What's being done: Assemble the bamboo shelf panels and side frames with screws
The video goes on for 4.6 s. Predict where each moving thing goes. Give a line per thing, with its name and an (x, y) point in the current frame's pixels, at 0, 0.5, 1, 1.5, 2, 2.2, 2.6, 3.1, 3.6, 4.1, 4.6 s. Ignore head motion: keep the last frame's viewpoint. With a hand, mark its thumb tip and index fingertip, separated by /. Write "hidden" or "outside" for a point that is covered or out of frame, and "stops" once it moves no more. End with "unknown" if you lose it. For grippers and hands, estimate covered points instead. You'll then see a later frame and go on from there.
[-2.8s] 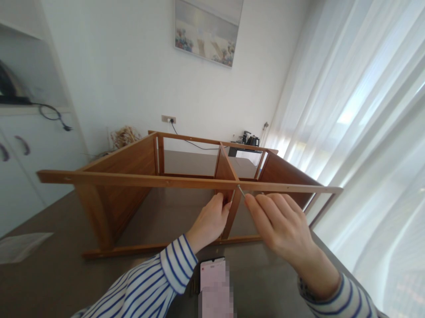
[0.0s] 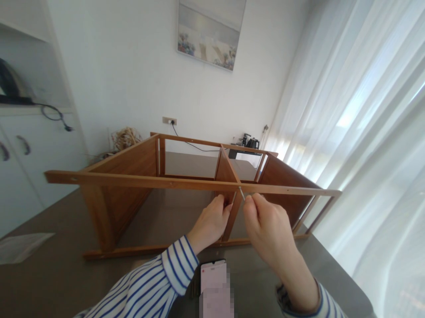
small metal hex key: (242, 194) (241, 193) (242, 194) (241, 192) (242, 194) (242, 195) (242, 193) (242, 194) (241, 192) (242, 193) (251, 211)
right hand: (249, 202)/(255, 218) (247, 200)/(252, 218) (250, 198)/(252, 218) (245, 197)/(251, 218) (248, 196)/(247, 218) (249, 195)/(247, 219) (245, 198)/(246, 219) (248, 198)/(246, 219) (247, 196)/(247, 219) (248, 197)/(248, 222) (256, 216)/(268, 239)

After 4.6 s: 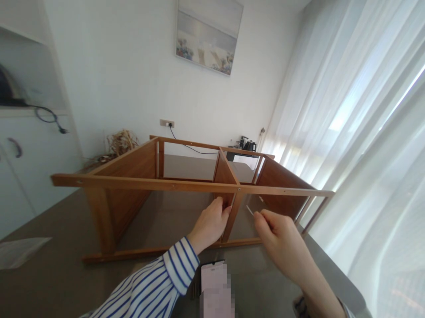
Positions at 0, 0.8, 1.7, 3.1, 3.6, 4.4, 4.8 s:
small metal hex key: (250, 210) (255, 256) hidden hidden hidden hidden hidden
small metal screw: hidden hidden hidden (182, 250) (182, 250) (185, 251) (191, 256)
left hand: (229, 207)/(228, 208) (208, 239)/(205, 240) (165, 253)/(164, 249) (172, 258)/(166, 263) (161, 261)/(161, 265) (173, 269)/(183, 252) (184, 263)/(188, 255)
right hand: (256, 215)/(267, 236) (259, 264)/(261, 271) (244, 244)/(241, 234) (233, 238)/(234, 239) stops

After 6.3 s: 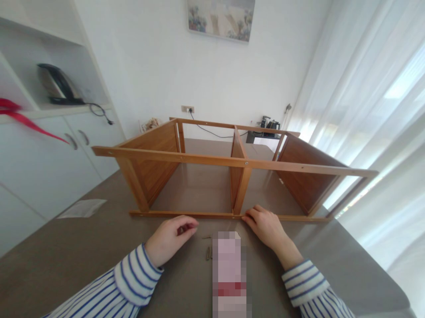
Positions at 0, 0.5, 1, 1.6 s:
left hand: (195, 229)/(197, 228) (236, 217)/(233, 212) (240, 211)/(234, 204) (230, 218)/(228, 218)
right hand: (245, 216)/(247, 218) (238, 216)/(235, 210) (239, 218)/(234, 219) (248, 211)/(245, 212)

